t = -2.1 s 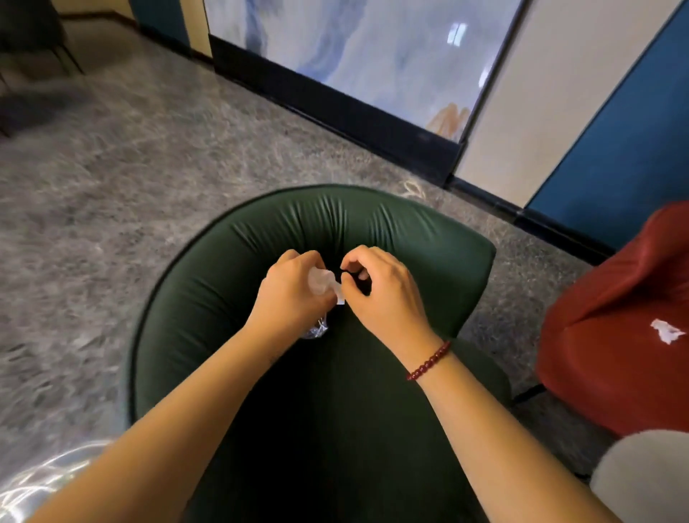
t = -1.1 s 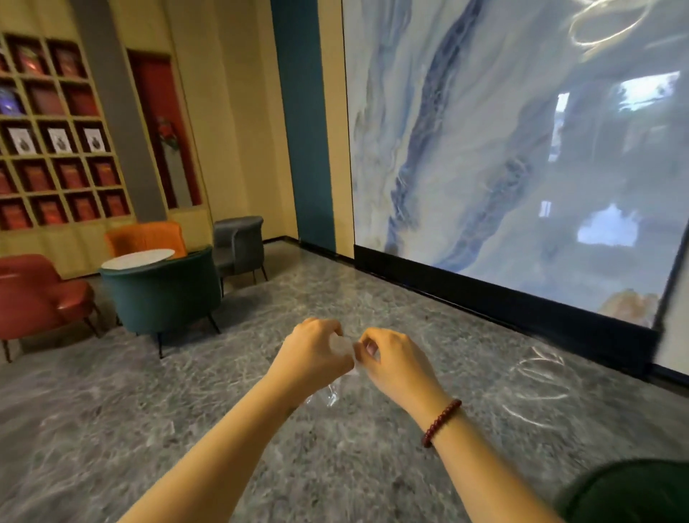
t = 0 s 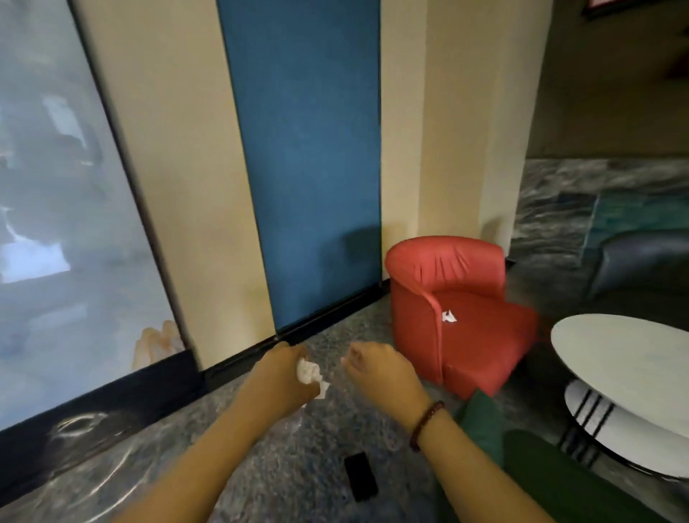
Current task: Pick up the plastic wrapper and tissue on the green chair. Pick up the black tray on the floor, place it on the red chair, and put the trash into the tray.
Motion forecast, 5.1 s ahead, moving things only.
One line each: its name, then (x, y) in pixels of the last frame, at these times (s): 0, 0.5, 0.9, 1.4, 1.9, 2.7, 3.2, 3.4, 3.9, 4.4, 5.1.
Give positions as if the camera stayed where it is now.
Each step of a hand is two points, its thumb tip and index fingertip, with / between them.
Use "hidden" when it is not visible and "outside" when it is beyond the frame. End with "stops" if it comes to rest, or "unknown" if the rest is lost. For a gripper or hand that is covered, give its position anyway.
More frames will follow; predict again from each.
crumpled tissue and clear plastic wrapper: (311, 376) (311, 285) (327, 311) (340, 421) (339, 448) (354, 328) (364, 252) (368, 239) (377, 218) (388, 218) (415, 223)
black plastic tray: (361, 477) (361, 477) (361, 477) (361, 477) (360, 472) (373, 339) (382, 260) (381, 243) (382, 230) (391, 226) (421, 234)
left hand: (320, 378)/(307, 361) (317, 286)/(308, 282) (329, 314)/(325, 311) (340, 423)/(342, 419) (340, 449)/(341, 446) (358, 332)/(354, 328) (368, 252)/(367, 251) (372, 238)/(374, 237) (376, 225)/(387, 214) (389, 219)/(393, 217) (416, 225)/(419, 219)
right hand: (344, 358)/(358, 372) (337, 284)/(341, 286) (349, 323)/(359, 319) (354, 441)/(368, 437) (346, 478)/(367, 458) (362, 345)/(384, 325) (372, 264)/(398, 247) (373, 247)/(393, 229) (378, 238)/(391, 217) (386, 233)/(396, 217) (430, 233)/(439, 231)

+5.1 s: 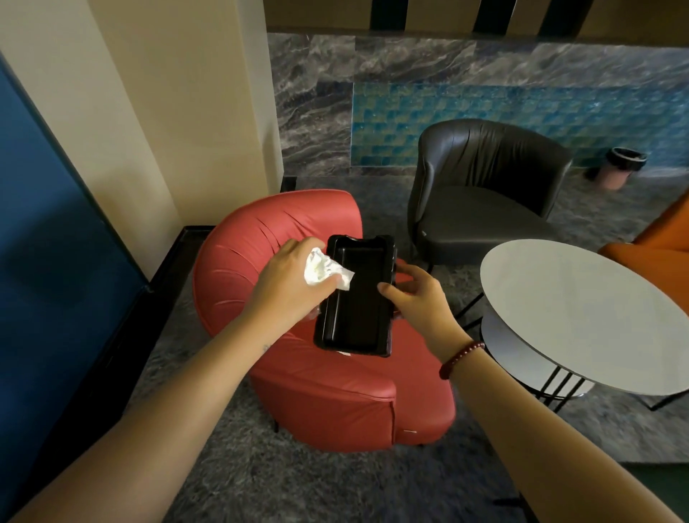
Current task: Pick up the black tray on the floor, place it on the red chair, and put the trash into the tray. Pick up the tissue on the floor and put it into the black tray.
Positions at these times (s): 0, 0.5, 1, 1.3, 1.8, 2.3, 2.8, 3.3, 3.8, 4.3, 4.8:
crumpled tissue and clear plastic wrapper: (325, 271) (353, 287) (304, 243) (306, 248) (317, 290) (320, 307) (350, 247) (370, 224) (480, 260) hidden hidden
black plastic tray: (357, 295) (343, 306) (302, 247) (303, 253) (316, 295) (319, 313) (348, 251) (364, 226) (469, 260) hidden hidden
crumpled white tissue: hidden hidden (345, 342) (345, 342) (345, 342) (344, 332) (371, 226) (379, 194) (509, 227) hidden hidden
left hand: (336, 276)/(325, 248) (350, 268)/(348, 249) (315, 236)/(277, 201) (312, 244)/(291, 210) (318, 288)/(305, 264) (322, 306)/(310, 282) (354, 246)/(340, 219) (385, 221)/(374, 188) (514, 243)/(516, 193) unknown
right hand: (377, 283)/(388, 262) (357, 286)/(361, 276) (315, 236)/(319, 229) (330, 239)/(328, 245) (337, 322)/(338, 314) (343, 334)/(341, 328) (365, 234)/(372, 227) (377, 197)/(379, 200) (528, 223)/(515, 220) unknown

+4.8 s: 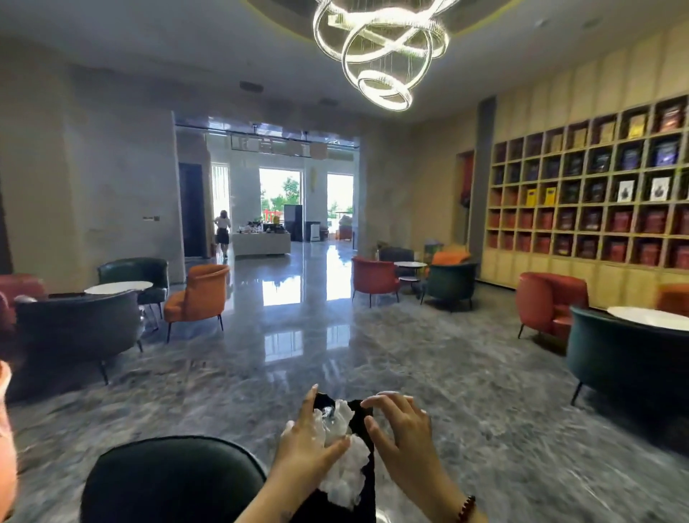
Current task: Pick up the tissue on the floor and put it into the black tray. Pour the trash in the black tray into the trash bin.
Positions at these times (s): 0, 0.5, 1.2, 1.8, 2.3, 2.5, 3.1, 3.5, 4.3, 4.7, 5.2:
crumpled tissue and clear plastic wrapper: (342, 466) (358, 332) (252, 317) (149, 334) (92, 380) (83, 408) (91, 507) (93, 519) (71, 361) (63, 314) (27, 302)
black plastic tray: (338, 472) (355, 336) (252, 321) (148, 336) (92, 382) (82, 409) (91, 507) (92, 520) (71, 362) (61, 314) (26, 302)
crumpled white tissue: (340, 418) (356, 312) (244, 303) (137, 321) (78, 372) (68, 402) (75, 509) (76, 521) hidden hidden hidden
crumpled white tissue: (99, 515) (99, 515) (99, 515) (99, 515) (99, 515) (99, 515) (99, 515) (99, 512) (60, 355) (56, 304) (19, 296)
left hand: (353, 429)/(314, 377) (362, 315)/(341, 294) (251, 305)/(226, 295) (144, 322)/(114, 318) (85, 374)/(55, 377) (77, 403)/(46, 409) (84, 504)/outside (85, 518)/outside (64, 357)/(41, 359) (59, 308)/(38, 302) (18, 294)/(1, 291)
right hand: (362, 411)/(356, 399) (367, 304)/(363, 300) (258, 294)/(252, 293) (152, 311)/(146, 311) (91, 356)/(85, 359) (85, 381)/(81, 385) (103, 502)/(87, 506) (100, 508)/(92, 512) (59, 353)/(57, 353) (56, 301)/(50, 299) (21, 292)/(17, 288)

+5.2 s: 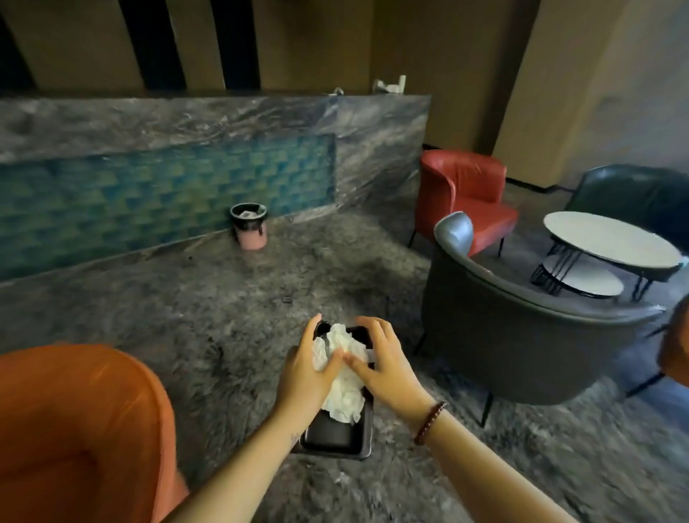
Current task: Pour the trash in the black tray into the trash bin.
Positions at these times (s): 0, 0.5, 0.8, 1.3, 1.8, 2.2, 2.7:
crumpled tissue and clear plastic wrapper: (341, 396) (277, 223) (277, 187) (248, 159) (253, 142) (243, 157) (244, 194)
black plastic tray: (339, 395) (274, 223) (274, 187) (245, 160) (251, 142) (241, 157) (242, 194)
left hand: (340, 344)/(318, 309) (273, 196)/(258, 180) (273, 167)/(262, 156) (243, 144)/(229, 139) (250, 129)/(240, 126) (238, 150)/(230, 148) (239, 189)/(230, 189)
right hand: (341, 351)/(350, 320) (299, 197)/(304, 189) (312, 170)/(315, 164) (269, 143)/(268, 140) (265, 128)/(265, 127) (253, 141)/(252, 141) (252, 177)/(252, 177)

